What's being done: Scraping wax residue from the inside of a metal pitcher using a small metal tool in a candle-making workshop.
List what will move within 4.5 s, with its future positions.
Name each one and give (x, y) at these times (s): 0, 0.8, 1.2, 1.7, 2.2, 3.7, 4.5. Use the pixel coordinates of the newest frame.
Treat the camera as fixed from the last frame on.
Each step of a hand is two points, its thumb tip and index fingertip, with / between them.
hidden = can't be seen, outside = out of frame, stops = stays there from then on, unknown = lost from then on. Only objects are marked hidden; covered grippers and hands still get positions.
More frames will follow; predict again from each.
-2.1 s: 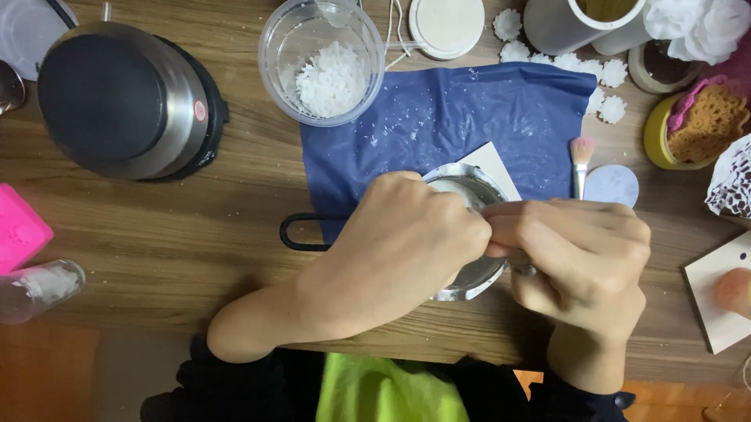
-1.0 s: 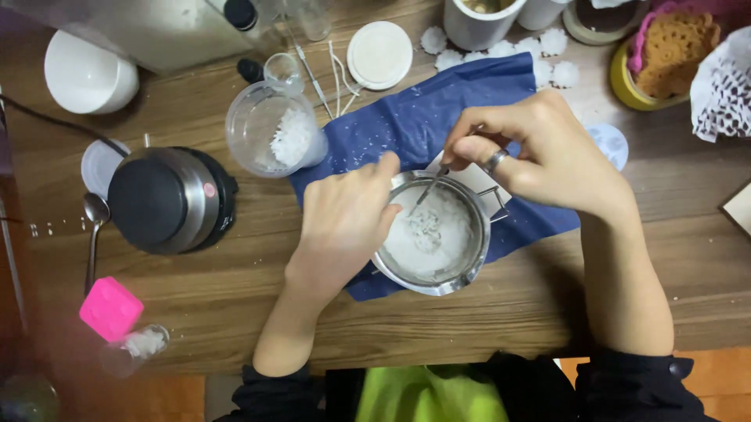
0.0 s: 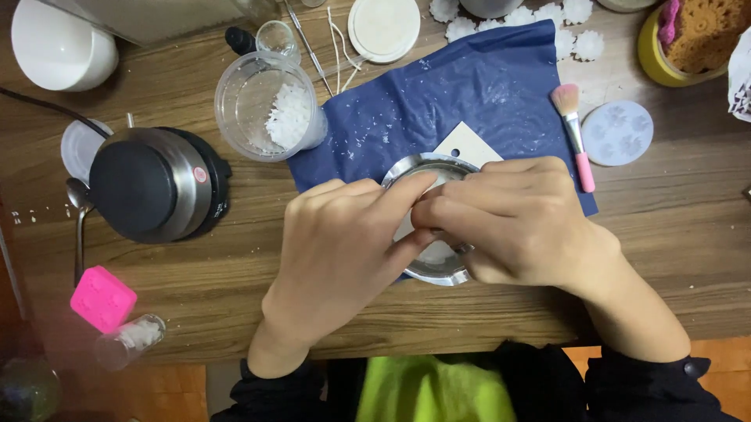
left hand: (424, 223)/(427, 186) (416, 219)/(409, 216) (400, 226)/(400, 209) (392, 217)/(402, 196) (410, 211)/(396, 225) (420, 211)/(424, 234) (440, 201)/(412, 223)
right hand: (466, 203)/(435, 227) (459, 205)/(431, 236) (464, 203)/(428, 228) (443, 213)/(407, 225) (470, 224)/(463, 235) (467, 234)/(437, 228) (439, 195)/(435, 195)

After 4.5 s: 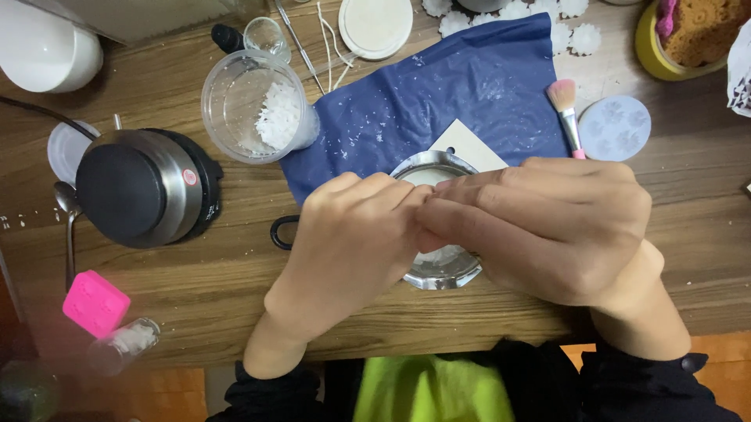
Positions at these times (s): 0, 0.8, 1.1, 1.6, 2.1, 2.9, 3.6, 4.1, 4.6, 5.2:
steel melting pitcher with black handle: (439, 219) (407, 227) (409, 227) (407, 227) (416, 225) (476, 305) (495, 293) (432, 247) (412, 216) (412, 216)
thin metal scraping tool: hidden hidden hidden hidden hidden (428, 276) (503, 288) (444, 269) (433, 240) hidden
left hand: (431, 204)/(403, 227) (412, 207)/(415, 228) (415, 209)/(418, 228) (418, 205)/(418, 231) (414, 222)/(418, 234) (426, 221)/(441, 234) (443, 288)/(438, 269) (383, 214)/(357, 232) (393, 205)/(378, 181) (499, 314)/(539, 237)
right hand: (427, 201)/(423, 202) (393, 213)/(406, 219) (393, 231)/(408, 220) (392, 231)/(407, 223) (385, 238)/(404, 224) (413, 174)/(404, 176) (542, 305)/(541, 269) (459, 253)/(452, 247) (497, 266)/(481, 248) (470, 257)/(477, 258)

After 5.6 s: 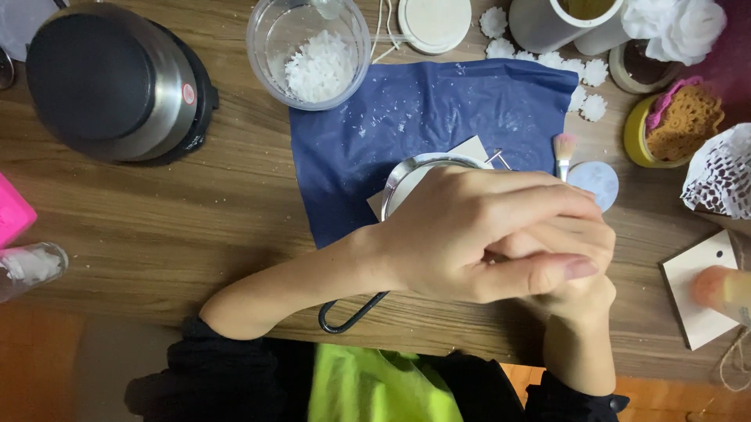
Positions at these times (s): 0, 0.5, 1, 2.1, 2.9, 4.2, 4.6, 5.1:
thin metal scraping tool: hidden hidden hidden (463, 218) (455, 230) hidden (477, 212) hidden
left hand: (574, 269)/(596, 222) (570, 279)/(587, 225) (498, 159)/(504, 134) (393, 181)/(410, 178) (395, 173)/(408, 180) (446, 213)/(435, 220) (453, 214)/(447, 210) (436, 206)/(431, 217)
right hand: (505, 251)/(507, 256) (503, 263)/(525, 267) (469, 253)/(479, 262) (541, 225)/(512, 253) (497, 264)/(481, 262) (507, 219)/(490, 247) (535, 228)/(513, 243) (525, 205)/(506, 243)

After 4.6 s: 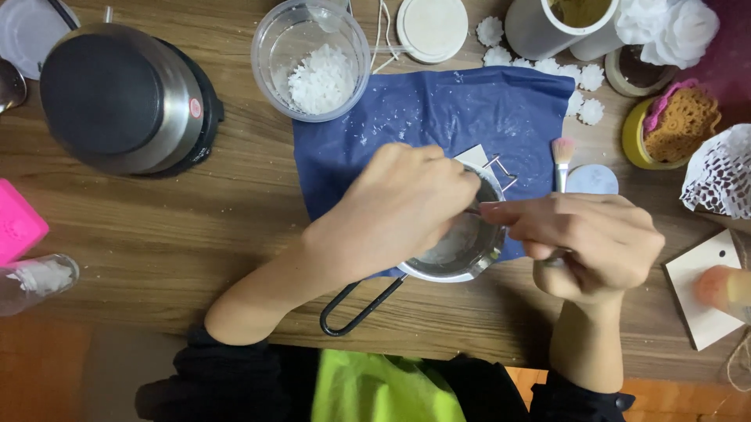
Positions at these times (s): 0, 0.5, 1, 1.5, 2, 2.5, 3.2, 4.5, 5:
thin metal scraping tool: (473, 211) hidden hidden hidden hidden hidden hidden (430, 227) (409, 232)
left hand: (451, 215)/(446, 210) (435, 208)/(430, 218) (426, 203)/(426, 220) (428, 206)/(430, 221) (428, 205)/(430, 221) (432, 205)/(428, 222) (429, 205)/(429, 222) (410, 173)/(424, 160) (412, 165)/(423, 165)
right hand: (529, 225)/(509, 240) (520, 203)/(503, 241) (518, 205)/(505, 243) (514, 213)/(498, 240) (513, 220)/(499, 239) (524, 210)/(507, 240) (516, 211)/(498, 240) (526, 309)/(479, 299) (425, 338)/(426, 316)

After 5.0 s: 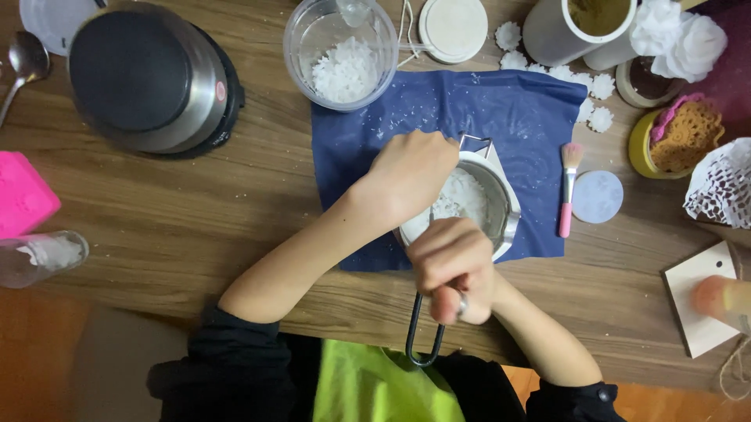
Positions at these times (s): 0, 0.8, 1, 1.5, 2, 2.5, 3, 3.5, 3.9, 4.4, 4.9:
steel melting pitcher with black handle: (458, 211) (455, 211) (453, 208) (473, 208) (473, 208) (470, 208) (464, 209) (467, 208) stops
thin metal scraping tool: (432, 216) (504, 181) (517, 199) (527, 175) (523, 176) (527, 173) (523, 174) stops
left hand: (427, 159)/(437, 159) (425, 162)/(444, 161) (415, 163)/(430, 163) (461, 163)/(479, 115) (472, 161)/(477, 135) (483, 188)/(469, 179) (473, 178)/(463, 179) (476, 177)/(463, 180) (488, 183)/(476, 180) (499, 185)/(496, 185) (496, 186)/(490, 185)
right hand: (449, 314)/(442, 300) (677, 119)/(598, 162) (687, 154)/(693, 154) (668, 118)/(585, 162) (674, 126)/(590, 162) (673, 127)/(588, 164) (665, 123)/(582, 164) (647, 127)/(564, 163) (646, 138)/(563, 168) (662, 162)/(578, 175) (660, 162)/(579, 175)

